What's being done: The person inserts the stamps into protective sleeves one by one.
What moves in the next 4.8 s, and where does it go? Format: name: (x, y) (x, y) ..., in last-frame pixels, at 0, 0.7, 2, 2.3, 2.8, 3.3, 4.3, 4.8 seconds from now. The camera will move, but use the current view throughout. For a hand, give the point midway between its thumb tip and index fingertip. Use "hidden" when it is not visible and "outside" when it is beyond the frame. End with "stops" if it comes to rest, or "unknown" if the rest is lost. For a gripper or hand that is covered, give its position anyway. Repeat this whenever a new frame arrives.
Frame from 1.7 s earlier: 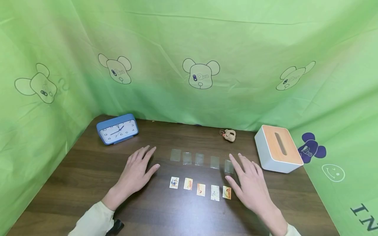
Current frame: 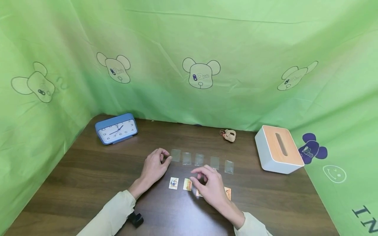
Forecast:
right hand: (194, 178) (180, 183) (177, 186) (177, 186) (177, 187) (178, 186) (179, 183) (183, 185)

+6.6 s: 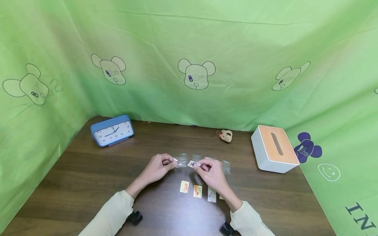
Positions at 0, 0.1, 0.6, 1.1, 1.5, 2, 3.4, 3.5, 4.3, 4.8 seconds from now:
white stamp with purple picture: (194, 165) (194, 164) (195, 162) (195, 163) (194, 165) (193, 168) (186, 168) stops
clear plastic sleeve: (180, 163) (181, 163) (182, 161) (183, 162) (184, 163) (184, 167) stops
left hand: (178, 166) (179, 167) (179, 166) (181, 166) (182, 167) (182, 171) (184, 171) (184, 171) (183, 169) (186, 173)

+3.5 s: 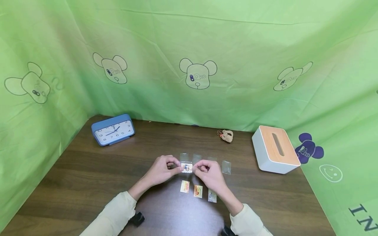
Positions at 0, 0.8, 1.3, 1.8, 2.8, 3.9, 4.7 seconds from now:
white stamp with purple picture: (187, 168) (186, 165) (186, 167) (188, 174) (181, 163) (165, 153) (164, 152)
clear plastic sleeve: (186, 168) (185, 165) (186, 167) (188, 174) (181, 164) (165, 154) (164, 152)
left hand: (184, 171) (184, 169) (187, 173) (185, 169) (178, 164) (161, 154) (173, 155)

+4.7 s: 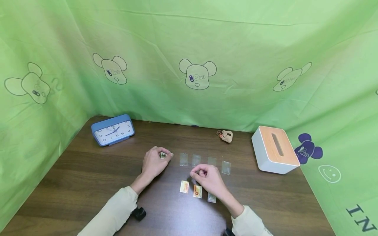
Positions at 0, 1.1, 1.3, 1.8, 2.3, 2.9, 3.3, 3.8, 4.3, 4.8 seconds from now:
yellow and orange stamp: (184, 186) (184, 186) (184, 186) (184, 186) (184, 186) (185, 187) (186, 186) (187, 185) (188, 178) (192, 169)
left hand: (173, 156) (184, 161) (185, 161) (185, 163) (183, 162) (181, 164) (180, 166) stops
right hand: (193, 177) (192, 178) (190, 179) (190, 177) (189, 179) (188, 186) (189, 186) (191, 186) (193, 181) (198, 173)

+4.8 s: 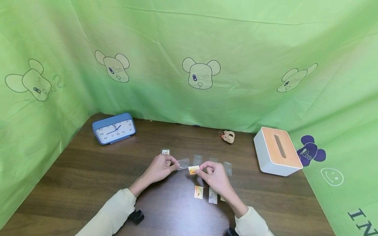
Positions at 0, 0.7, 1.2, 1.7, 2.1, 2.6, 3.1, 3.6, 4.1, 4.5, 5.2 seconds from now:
yellow and orange stamp: (194, 170) (197, 162) (197, 162) (197, 164) (197, 164) (197, 164) (193, 167) stops
clear plastic sleeve: (183, 164) (185, 165) (186, 165) (186, 165) (186, 165) (186, 165) (189, 168) stops
left hand: (181, 167) (182, 168) (183, 168) (183, 167) (184, 167) (184, 168) (187, 170) stops
right hand: (199, 173) (203, 167) (202, 166) (202, 168) (202, 168) (202, 169) (199, 172) stops

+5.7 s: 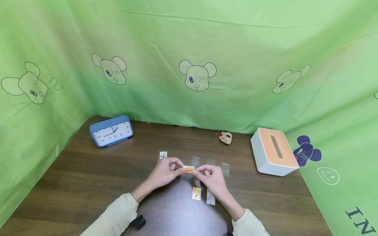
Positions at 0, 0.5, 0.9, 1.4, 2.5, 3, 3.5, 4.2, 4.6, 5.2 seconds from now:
yellow and orange stamp: (189, 169) (189, 173) (189, 174) (184, 164) (174, 157) stops
clear plastic sleeve: (188, 169) (187, 173) (189, 175) (184, 166) (173, 159) stops
left hand: (187, 171) (187, 171) (187, 175) (181, 166) (170, 159) (176, 161) (184, 161) (195, 164) (195, 164) (189, 163)
right hand: (196, 175) (197, 176) (197, 175) (203, 169) (205, 170) (206, 173) (207, 184) (202, 194) stops

